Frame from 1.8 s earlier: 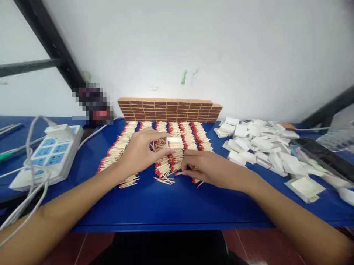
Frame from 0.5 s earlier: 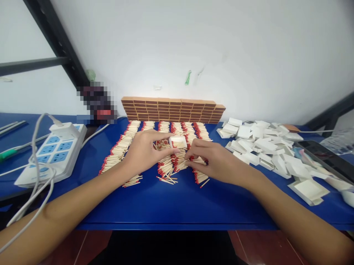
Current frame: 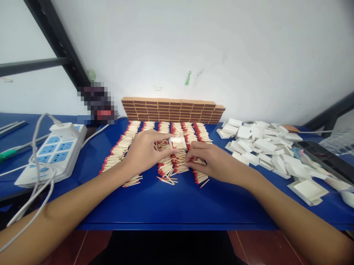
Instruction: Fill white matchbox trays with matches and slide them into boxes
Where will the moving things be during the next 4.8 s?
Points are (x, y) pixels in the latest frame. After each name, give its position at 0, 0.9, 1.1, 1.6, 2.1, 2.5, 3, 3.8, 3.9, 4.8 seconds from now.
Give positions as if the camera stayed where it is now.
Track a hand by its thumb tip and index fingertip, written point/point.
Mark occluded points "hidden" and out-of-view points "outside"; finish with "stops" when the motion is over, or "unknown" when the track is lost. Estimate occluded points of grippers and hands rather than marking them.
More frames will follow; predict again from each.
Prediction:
white matchbox tray: (178, 143) (182, 149) (182, 149) (176, 140) (176, 143) (180, 150) (176, 142) (177, 146) (178, 147) (175, 143)
left hand: (180, 152)/(175, 137) (188, 158)/(183, 145) (187, 158)/(182, 144) (179, 148)/(172, 134) (179, 151)/(173, 137) (187, 160)/(182, 146) (179, 149)/(173, 136) (179, 154)/(175, 141) (180, 155)/(176, 142) (179, 149)/(172, 138)
right hand: (187, 163)/(187, 165) (189, 149)/(189, 151) (190, 149)/(190, 150) (186, 168)/(185, 168) (188, 157)/(190, 160) (188, 151)/(188, 151) (188, 160)/(187, 162) (190, 155)/(190, 156) (190, 155)/(191, 156) (186, 162)/(187, 164)

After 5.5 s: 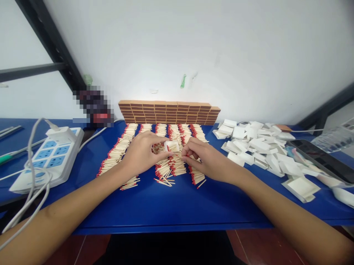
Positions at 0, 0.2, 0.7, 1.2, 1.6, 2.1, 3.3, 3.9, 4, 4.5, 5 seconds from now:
white matchbox tray: (172, 146) (172, 147) (175, 151) (175, 149) (177, 152) (177, 149) (177, 153) (178, 153) (178, 153) (174, 144) (172, 141)
left hand: (174, 153)/(171, 142) (174, 154)/(170, 142) (179, 159)/(176, 147) (179, 158)/(176, 145) (181, 162)/(180, 147) (182, 158)/(176, 145) (183, 163)/(181, 148) (183, 163)/(180, 149) (183, 162)/(179, 148) (178, 152)/(171, 141) (175, 148)/(168, 137)
right hand: (183, 157)/(185, 158) (183, 156)/(186, 157) (184, 152)/(186, 154) (185, 152)/(183, 152) (183, 154)/(183, 155) (185, 151)/(188, 153) (183, 155)/(183, 155) (183, 155)/(185, 156) (184, 154)/(185, 155) (184, 155)/(185, 156) (182, 170)/(183, 170)

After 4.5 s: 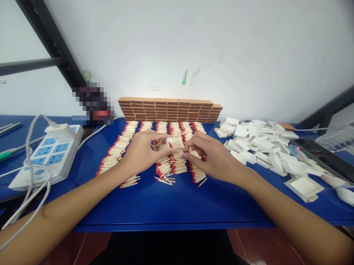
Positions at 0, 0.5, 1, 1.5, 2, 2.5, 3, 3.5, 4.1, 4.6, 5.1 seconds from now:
white matchbox tray: (175, 143) (172, 139) (173, 140) (174, 146) (179, 154) (174, 141) (174, 142) (175, 143) (179, 151) (177, 146) (175, 144)
red-tipped match: hidden hidden (178, 173) (181, 155) (181, 153) hidden hidden hidden hidden hidden hidden
red-tipped match: hidden hidden hidden hidden hidden hidden (180, 174) (179, 174) (181, 150) hidden hidden
left hand: (179, 151)/(172, 139) (176, 147)/(169, 135) (176, 147)/(169, 136) (176, 154)/(172, 142) (182, 165)/(184, 150) (177, 147)/(170, 137) (176, 148)/(170, 137) (177, 150)/(172, 139) (183, 161)/(180, 148) (180, 155)/(175, 140) (178, 151)/(172, 139)
right hand: (185, 154)/(186, 155) (183, 169)/(184, 169) (183, 172)/(186, 173) (186, 156)/(188, 157) (185, 153)/(184, 154) (185, 172)/(185, 174) (185, 173)/(186, 174) (185, 173)/(187, 176) (187, 149)/(188, 152) (186, 152)/(187, 154) (183, 171)/(183, 173)

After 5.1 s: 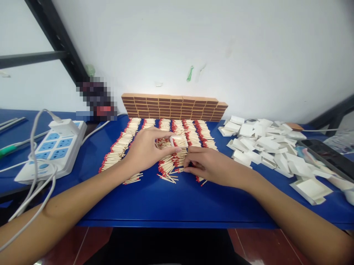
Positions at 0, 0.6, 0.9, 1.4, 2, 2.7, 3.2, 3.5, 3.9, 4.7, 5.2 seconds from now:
white matchbox tray: (179, 141) (179, 141) (178, 143) (183, 150) (178, 139) (177, 141) (179, 144) (182, 151) (178, 140) stops
red-tipped match: hidden hidden hidden hidden hidden (184, 165) (184, 150) (184, 150) hidden hidden hidden
left hand: (182, 148)/(175, 136) (180, 149)/(175, 136) (180, 151)/(176, 138) (189, 159)/(186, 147) (181, 146)/(174, 134) (178, 148)/(173, 136) (179, 154)/(176, 139) (186, 162)/(185, 147) (180, 147)/(174, 135) stops
right hand: (186, 169)/(186, 170) (187, 167)/(189, 171) (190, 156)/(192, 159) (190, 147)/(190, 149) (185, 168)/(186, 170) (186, 164)/(189, 165) (191, 150)/(192, 151) (189, 150)/(190, 150) (187, 166)/(189, 167) (185, 165)/(184, 168) (185, 165)/(185, 169)

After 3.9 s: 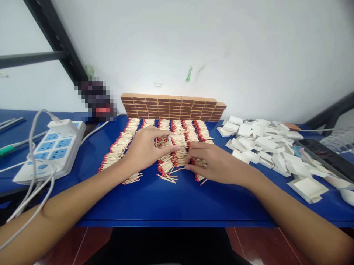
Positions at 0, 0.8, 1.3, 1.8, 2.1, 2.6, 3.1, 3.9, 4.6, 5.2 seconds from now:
white matchbox tray: (177, 140) (178, 140) (178, 141) (180, 148) (182, 151) (176, 138) (176, 139) (181, 149) (178, 140) (176, 137)
left hand: (179, 147)/(173, 135) (180, 147)/(175, 136) (180, 147)/(174, 136) (183, 158)/(181, 145) (187, 161)/(185, 144) (179, 145)/(172, 135) (178, 146)/(172, 135) (184, 160)/(182, 146) (183, 147)/(175, 137) (181, 145)/(171, 135)
right hand: (186, 166)/(188, 167) (184, 165)/(183, 167) (184, 165)/(184, 169) (189, 148)/(189, 150) (190, 147)/(188, 148) (185, 162)/(185, 164) (186, 163)/(187, 165) (190, 149)/(191, 151) (190, 147)/(190, 144) (184, 165)/(187, 167)

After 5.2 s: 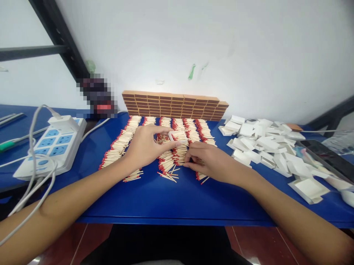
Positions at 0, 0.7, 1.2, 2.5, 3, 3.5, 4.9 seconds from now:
white matchbox tray: (178, 135) (176, 137) (176, 139) (181, 145) (184, 148) (182, 142) (182, 144)
left hand: (182, 143)/(173, 133) (180, 144)/(172, 134) (179, 146)/(172, 136) (183, 156)/(181, 141) (188, 160)/(185, 145) (187, 151)/(180, 140) (188, 153)/(182, 141)
right hand: (185, 163)/(187, 165) (187, 158)/(189, 160) (186, 158)/(188, 162) (190, 149)/(193, 150) (190, 148)/(190, 148) (192, 151)/(194, 149) (190, 147)/(191, 147)

